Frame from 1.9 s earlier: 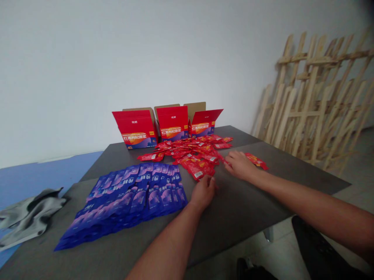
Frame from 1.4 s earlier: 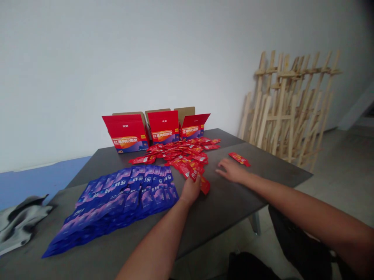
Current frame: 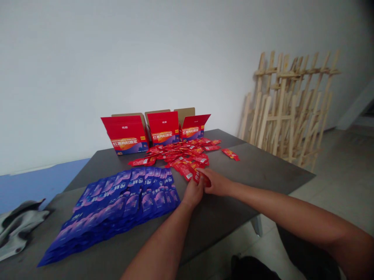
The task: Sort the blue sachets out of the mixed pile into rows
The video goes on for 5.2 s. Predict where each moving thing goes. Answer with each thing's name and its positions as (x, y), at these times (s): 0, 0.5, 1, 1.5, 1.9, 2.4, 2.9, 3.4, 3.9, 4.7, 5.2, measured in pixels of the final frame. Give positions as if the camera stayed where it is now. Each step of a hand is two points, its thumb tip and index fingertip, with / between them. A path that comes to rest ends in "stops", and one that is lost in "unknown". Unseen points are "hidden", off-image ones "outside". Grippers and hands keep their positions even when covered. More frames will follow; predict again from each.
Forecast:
red sachet: (206, 180) (236, 157) (237, 160) (244, 163) stops
red sachet: hidden hidden hidden hidden (197, 160) (205, 167) (203, 172) (220, 164) (230, 161) (233, 163) (236, 165)
left hand: (203, 177)/(204, 174) (204, 177)/(206, 183) (204, 178)/(206, 183) (204, 180)/(206, 186) (204, 180)/(206, 186) (203, 175)/(203, 178) (202, 176)/(201, 182) (201, 175)/(203, 181) (202, 177)/(204, 182) stops
right hand: (204, 191)/(196, 170) (236, 163)/(238, 155) (237, 163)/(238, 158) (208, 163)/(209, 157) (199, 162)/(201, 157) (209, 164)/(203, 171) (201, 181)/(201, 165) (219, 174)/(220, 161) (227, 166)/(232, 159) (221, 164)/(225, 160) (200, 162)/(205, 161)

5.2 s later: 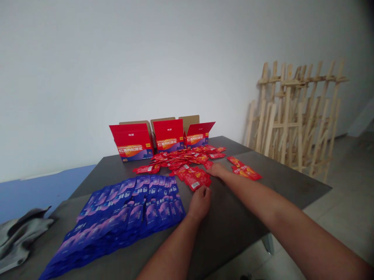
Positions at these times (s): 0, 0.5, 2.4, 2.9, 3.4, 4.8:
red sachet: (208, 165) (211, 169) hidden (229, 163) stops
red sachet: hidden hidden (192, 181) (192, 181) (193, 177) (220, 164)
left hand: (209, 189)/(211, 195) (217, 194)/(211, 183) (207, 197)/(212, 192) (207, 195)/(211, 196) (205, 194)/(208, 196) (204, 196)/(208, 185)
right hand: (205, 171)/(210, 169) (210, 181)/(213, 164) unknown

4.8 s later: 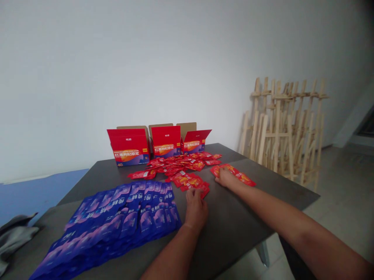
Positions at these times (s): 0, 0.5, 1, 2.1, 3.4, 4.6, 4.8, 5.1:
red sachet: (202, 188) (202, 188) (202, 188) hidden (212, 198) (225, 181) stops
left hand: (200, 203)/(204, 192) (201, 204)/(205, 195) (201, 205)/(205, 195) (204, 201)/(208, 202) (207, 197)/(208, 198) stops
right hand: (217, 179)/(220, 171) (213, 175)/(217, 171) (216, 175)/(219, 172) (203, 202)/(195, 196) (219, 208)/(208, 199) (224, 183)/(228, 178) stops

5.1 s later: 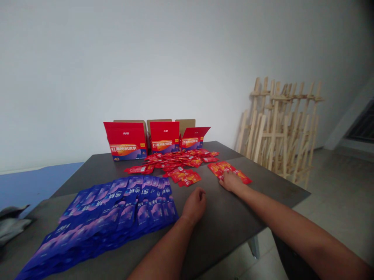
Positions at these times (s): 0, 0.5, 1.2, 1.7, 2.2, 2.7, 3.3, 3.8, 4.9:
red sachet: (222, 177) (229, 181) stops
red sachet: (192, 178) (189, 179) (201, 180) (205, 185) (217, 180) (217, 179) (216, 177) (216, 178) hidden
left hand: (203, 195)/(205, 195) (203, 195)/(206, 195) (202, 189)/(199, 187) (204, 188)/(205, 194) (202, 189)/(204, 195) (203, 189)/(204, 196) (204, 190)/(204, 196) (204, 190)/(204, 196) (201, 190)/(202, 193)
right hand: (220, 180)/(225, 174) (193, 188)/(186, 174) (200, 179)/(199, 176) (209, 181)/(200, 180) (216, 185)/(221, 179) (215, 184)/(221, 180) (214, 182)/(220, 178) (213, 181)/(219, 177) (190, 178)/(188, 177)

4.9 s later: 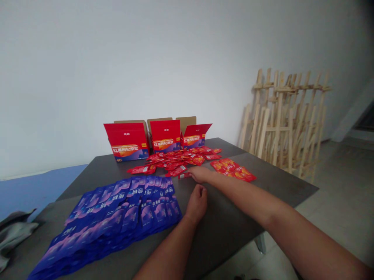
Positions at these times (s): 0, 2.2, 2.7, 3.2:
red sachet: (186, 175) (209, 164) (208, 165) (208, 167)
left hand: (205, 188)/(206, 191) (202, 193)/(200, 181) (202, 193)/(202, 182) (202, 193)/(203, 184)
right hand: (192, 177)/(191, 176) (208, 171)/(213, 168) unknown

